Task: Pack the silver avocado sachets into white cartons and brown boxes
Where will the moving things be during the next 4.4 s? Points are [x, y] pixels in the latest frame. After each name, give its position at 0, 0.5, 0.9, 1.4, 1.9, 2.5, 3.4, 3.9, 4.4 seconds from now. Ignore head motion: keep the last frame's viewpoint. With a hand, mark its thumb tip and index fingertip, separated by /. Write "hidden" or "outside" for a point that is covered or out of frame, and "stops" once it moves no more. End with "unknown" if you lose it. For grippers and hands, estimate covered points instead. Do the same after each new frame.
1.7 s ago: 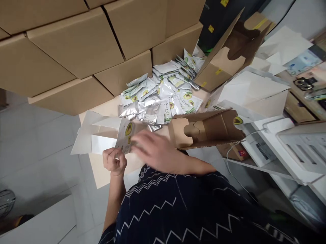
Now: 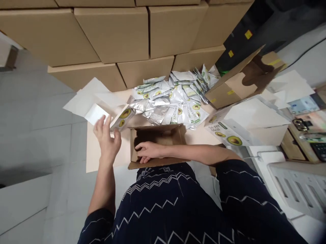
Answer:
white avocado-print carton: [104, 112] [113, 112] stops
open brown cardboard box: [157, 144] [159, 142] [155, 149] [156, 149] [153, 154] [152, 152] [150, 150] [155, 146] [152, 143]
silver avocado sachet: hidden hidden hidden hidden hidden hidden [162, 119] [161, 150] [166, 158]
left hand: [115, 130]/[111, 117] [180, 158]/[175, 156] [167, 168]/[162, 160] [173, 163]/[172, 164] [164, 153]/[155, 148] [140, 145]/[129, 138] [172, 164]/[169, 159] [178, 160]/[175, 155] [176, 159]/[173, 154]
right hand: [137, 155]/[136, 153] [184, 143]/[177, 138] [177, 151]/[172, 142] [177, 156]/[165, 146] [177, 155]/[176, 151] [174, 157]/[172, 152] [162, 116]/[159, 115] [168, 140]/[164, 142] [171, 154]/[170, 153]

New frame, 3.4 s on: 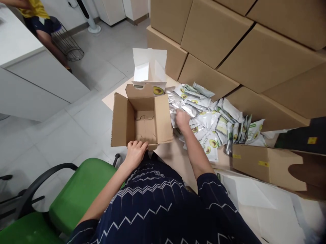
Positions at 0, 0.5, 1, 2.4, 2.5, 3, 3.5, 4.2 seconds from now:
open brown cardboard box: [144, 120] [149, 122] [150, 118] stops
silver avocado sachet: [176, 117] [149, 122] [147, 140] [154, 143] [154, 143] [155, 143] [154, 144] hidden
silver avocado sachet: hidden hidden hidden [187, 123] [188, 123] [212, 109] [150, 126] [150, 137]
left hand: [146, 147]/[148, 144] [152, 151]/[154, 146] [152, 149]/[154, 145] [152, 145]/[150, 144] stops
right hand: [179, 114]/[177, 113] [161, 120]/[157, 121] [153, 142]/[153, 141] [170, 125]/[168, 118] [174, 123]/[171, 120] [233, 114]/[229, 108] [155, 120]/[150, 119] [154, 140]/[154, 140]

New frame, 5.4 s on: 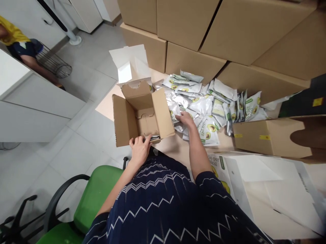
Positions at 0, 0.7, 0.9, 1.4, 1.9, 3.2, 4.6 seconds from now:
silver avocado sachet: [178, 114] [137, 125] [142, 132] [145, 134] [151, 137] [152, 133] hidden
silver avocado sachet: hidden hidden hidden hidden hidden [191, 128] [150, 134]
left hand: [150, 142]/[151, 136] [150, 142]/[152, 139] [149, 143]/[152, 139] [150, 143]/[152, 139] [150, 142]/[149, 137] [150, 142]/[150, 137] [140, 131]/[144, 124]
right hand: [177, 116]/[176, 116] [146, 125]/[140, 124] [145, 129]/[143, 132] [148, 136]/[146, 136] [149, 141]/[149, 139] [191, 106]/[187, 101] [146, 130]/[145, 132]

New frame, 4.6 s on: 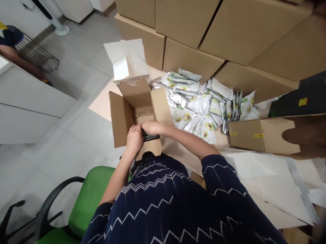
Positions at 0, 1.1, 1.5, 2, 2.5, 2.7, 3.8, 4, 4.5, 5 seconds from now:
silver avocado sachet: hidden [180, 120] [166, 85] [143, 124] [146, 127] [147, 125] [147, 125] [147, 125] hidden hidden
silver avocado sachet: hidden hidden hidden hidden hidden hidden [188, 115] [193, 79] [140, 120] [146, 124]
left hand: [139, 131]/[142, 124] [148, 130]/[147, 131] [149, 131]/[147, 131] [148, 131]/[147, 131] [148, 131]/[145, 130] stops
right hand: [145, 130]/[144, 132] [188, 115]/[185, 111] [182, 97]/[174, 89] [144, 125]/[142, 124] unknown

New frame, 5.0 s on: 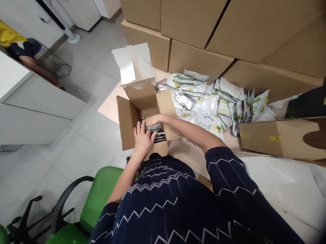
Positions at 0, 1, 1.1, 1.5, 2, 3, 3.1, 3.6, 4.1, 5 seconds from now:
silver avocado sachet: hidden [190, 121] [192, 121] [198, 110] [189, 112] [146, 123] [146, 123] [152, 125] [153, 121] [152, 120]
silver avocado sachet: hidden hidden hidden [181, 138] [181, 138] [181, 138] [181, 138] [181, 138] [185, 133] [214, 96]
left hand: [155, 133]/[151, 134] [155, 132]/[151, 133] [155, 132]/[151, 133] [155, 132]/[151, 133] [155, 132]/[152, 133] [155, 132]/[150, 130] [155, 132]/[149, 128] [156, 130]/[147, 121] stops

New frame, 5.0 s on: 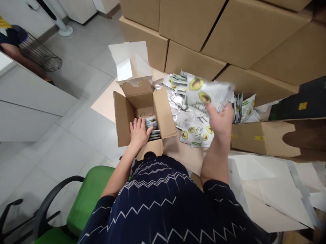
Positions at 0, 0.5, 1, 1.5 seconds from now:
silver avocado sachet: [208, 95] [140, 113] [143, 119] [148, 120]
right hand: [205, 104]/[204, 100] [143, 112]/[141, 112] [143, 119]/[144, 119] [145, 112]/[141, 112]

